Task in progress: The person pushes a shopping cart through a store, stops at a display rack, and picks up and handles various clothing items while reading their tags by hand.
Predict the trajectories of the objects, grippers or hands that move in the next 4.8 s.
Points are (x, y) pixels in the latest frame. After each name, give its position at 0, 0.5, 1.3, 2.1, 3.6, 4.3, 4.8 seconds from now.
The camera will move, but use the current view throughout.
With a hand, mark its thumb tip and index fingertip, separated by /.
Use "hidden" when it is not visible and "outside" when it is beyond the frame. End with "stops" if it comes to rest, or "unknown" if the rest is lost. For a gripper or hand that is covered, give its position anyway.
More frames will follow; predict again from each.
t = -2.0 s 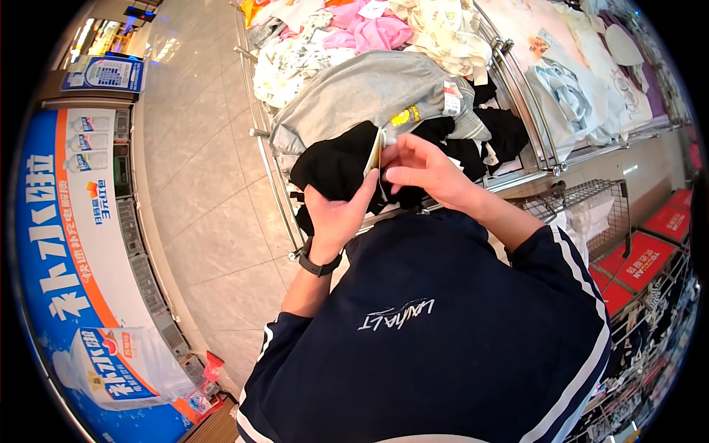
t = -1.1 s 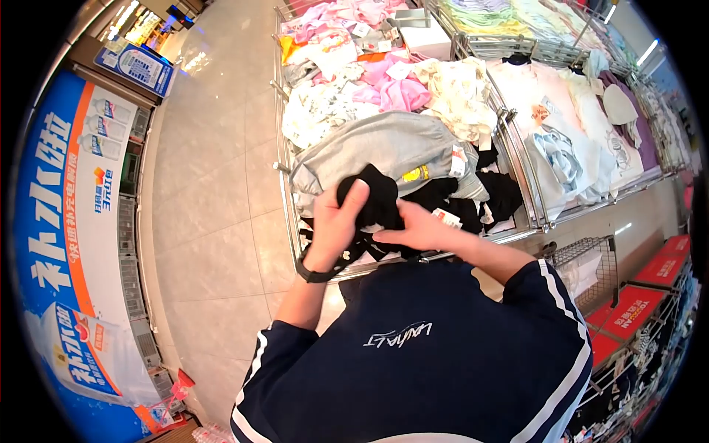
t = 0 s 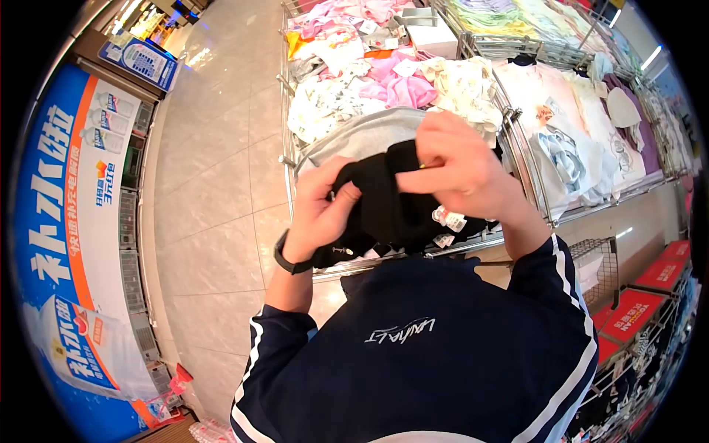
black leggings with tag: (388, 197) (388, 187) (435, 137) (392, 228) (430, 225) (498, 186) (498, 189)
left hand: (361, 183)/(361, 173) (374, 179)/(370, 170) (379, 214)/(372, 210) (375, 213)/(392, 222) (425, 209)/(430, 206) (422, 233)/(419, 213) (342, 263)/(330, 235)
right hand: (431, 180)/(405, 184) (387, 186)/(395, 173) (468, 71)/(452, 44) (370, 250)/(363, 235) (441, 208)/(438, 205) (511, 187)/(503, 182) (506, 191)/(527, 180)

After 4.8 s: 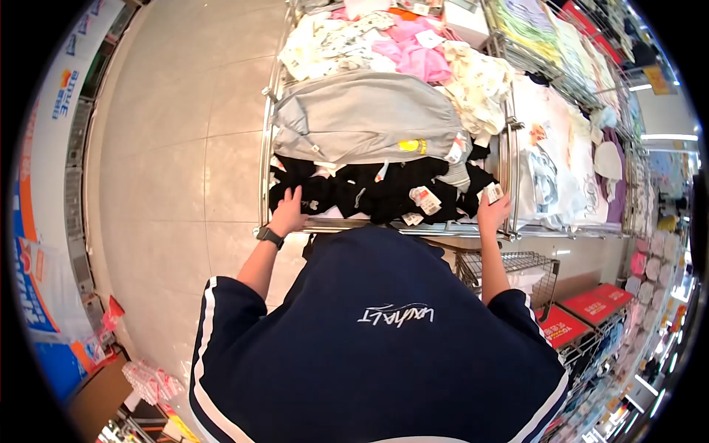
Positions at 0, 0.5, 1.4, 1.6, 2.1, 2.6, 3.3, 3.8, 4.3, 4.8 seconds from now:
black leggings with small white logo: (317, 196) (321, 197) (380, 180) (358, 175) (321, 165) (346, 187) (327, 218) (310, 212) (340, 202) (324, 234)
left hand: (305, 218)/(298, 186) (327, 196)/(323, 181) (361, 144)/(379, 138) (308, 138)/(333, 127) (284, 147)/(325, 136) (309, 172)/(312, 157) (322, 207)/(337, 208) (288, 182)/(297, 176) (340, 219)/(345, 189) (347, 219)/(359, 204)
right hand: (486, 193)/(509, 191) (389, 187)/(393, 167) (407, 175)/(376, 173) (428, 183)/(404, 167) (360, 197)/(351, 177) (432, 171)/(412, 156) (372, 179)/(350, 170) (369, 200)/(359, 177) (373, 180)/(366, 160) (332, 242)/(327, 221)

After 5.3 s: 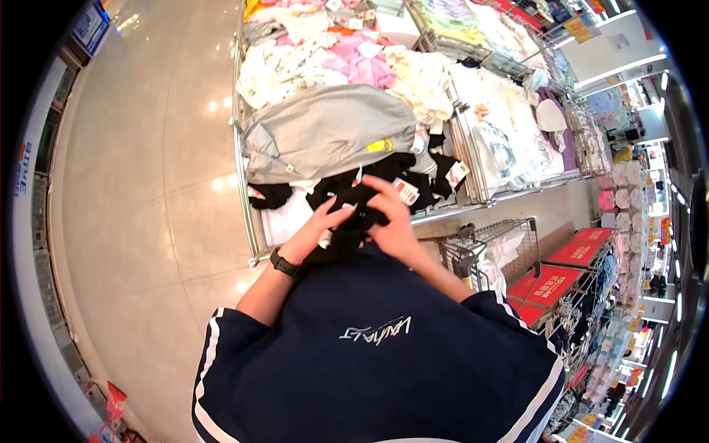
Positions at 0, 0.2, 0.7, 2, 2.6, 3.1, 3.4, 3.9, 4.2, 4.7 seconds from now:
black leggings with small white logo: (352, 219) (347, 210) (354, 203) (436, 143) stops
gray sweatpants with yellow patch: (329, 133) (329, 133) (329, 133) (328, 130) (303, 177) (334, 176) (325, 203) (342, 199) (358, 194) (353, 189)
left hand: (349, 208)/(361, 200) (369, 230)/(361, 194) (371, 238)/(351, 179) (342, 246)/(336, 226) (330, 210)/(336, 190) (350, 241)/(357, 192) (362, 244)/(365, 213) (335, 203)/(346, 179) (292, 201)/(309, 177) (265, 186)/(279, 164)
right hand: (362, 223)/(363, 205) (363, 211)/(368, 196) (369, 197)/(374, 168) (387, 140)/(384, 145) (358, 195)/(365, 178) (378, 204)/(371, 176) (380, 236)/(350, 203) (335, 224)/(324, 202) (369, 219)/(361, 184) (381, 209)/(388, 167)

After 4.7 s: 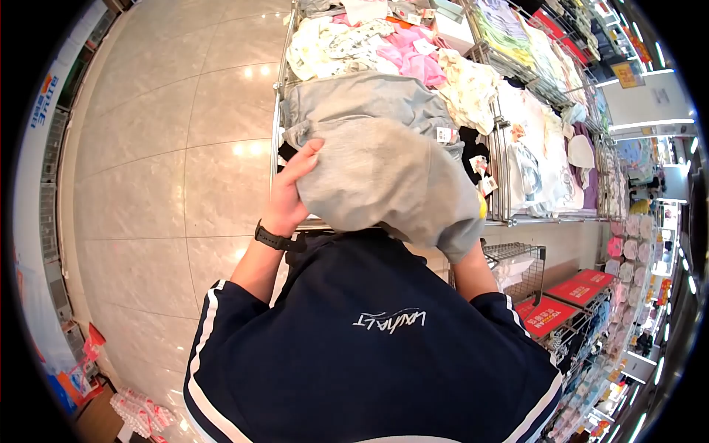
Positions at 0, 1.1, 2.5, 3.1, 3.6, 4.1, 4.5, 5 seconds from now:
gray sweatpants with yellow patch: (385, 179) (394, 175) (399, 169) (393, 161) (355, 166) (366, 168) (361, 166) (354, 161)
left hand: (312, 156)/(328, 137) (354, 169)/(364, 157) (376, 201)/(384, 175) (314, 154)/(321, 153) (329, 181)/(339, 182) (339, 237)/(371, 201) (344, 207)/(350, 164) (324, 146)/(330, 126)
right hand: (421, 205)/(437, 165) (403, 193)/(404, 160) (460, 153)/(430, 136) (457, 165)/(440, 145) (388, 182)/(376, 159) (425, 144)/(388, 138) (391, 190)/(382, 161) (403, 143)/(397, 132)

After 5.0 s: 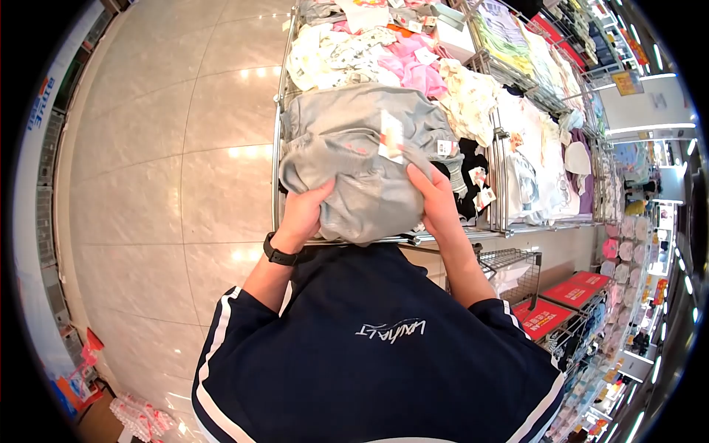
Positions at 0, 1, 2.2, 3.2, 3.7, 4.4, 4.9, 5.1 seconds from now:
gray sweatpants with yellow patch: (360, 186) (439, 174) (456, 140) (439, 201) (457, 191) (471, 171) (449, 186) (451, 184)
left hand: (332, 173)/(337, 151) (449, 167)/(446, 152) (481, 139)/(470, 148) (442, 211)/(470, 185) (444, 208)/(448, 196) (384, 194)/(381, 184) (350, 187)/(353, 185) (377, 176)/(383, 172)
right hand: (409, 169)/(402, 155) (511, 181)/(504, 168) (543, 147)/(536, 142) (491, 218)/(503, 178) (518, 207)/(531, 182) (578, 173)/(578, 164) (554, 182)/(554, 177) (543, 185)/(549, 184)

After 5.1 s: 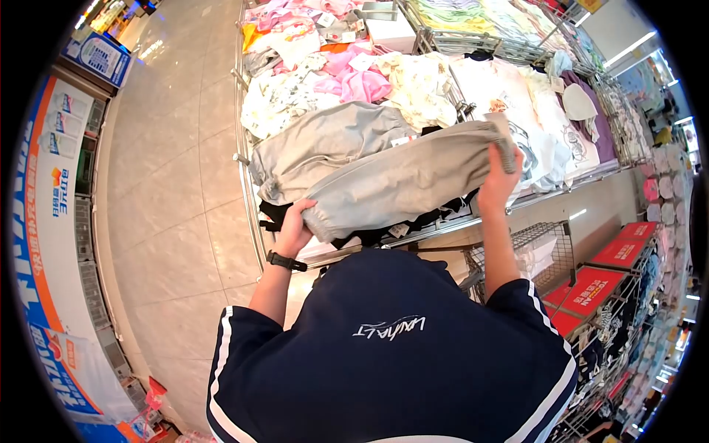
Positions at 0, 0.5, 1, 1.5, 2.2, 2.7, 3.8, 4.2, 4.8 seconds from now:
gray sweatpants with yellow patch: (404, 183) (382, 197) (370, 207) (367, 202) (371, 198) (376, 203) (463, 173) stops
second gray sweatpants: (328, 141) (328, 141) (328, 141) (328, 141) (328, 141) (328, 141) (334, 147) (337, 148) (313, 176)
left hand: (312, 202)/(323, 195) (358, 198)/(367, 196) (354, 200)/(367, 189) (341, 187)/(355, 173) (346, 197)/(348, 191) (370, 209)/(369, 201) (366, 243)/(363, 232) (361, 237)/(356, 217) (330, 193)/(347, 195)
right hand: (494, 149)/(504, 144) (363, 239)/(365, 204) (361, 233)/(383, 181) (380, 199)/(367, 187) (411, 180)/(381, 172) (392, 209)/(376, 205) (411, 148)/(408, 152) (402, 148)/(397, 145) (357, 243)/(355, 206)

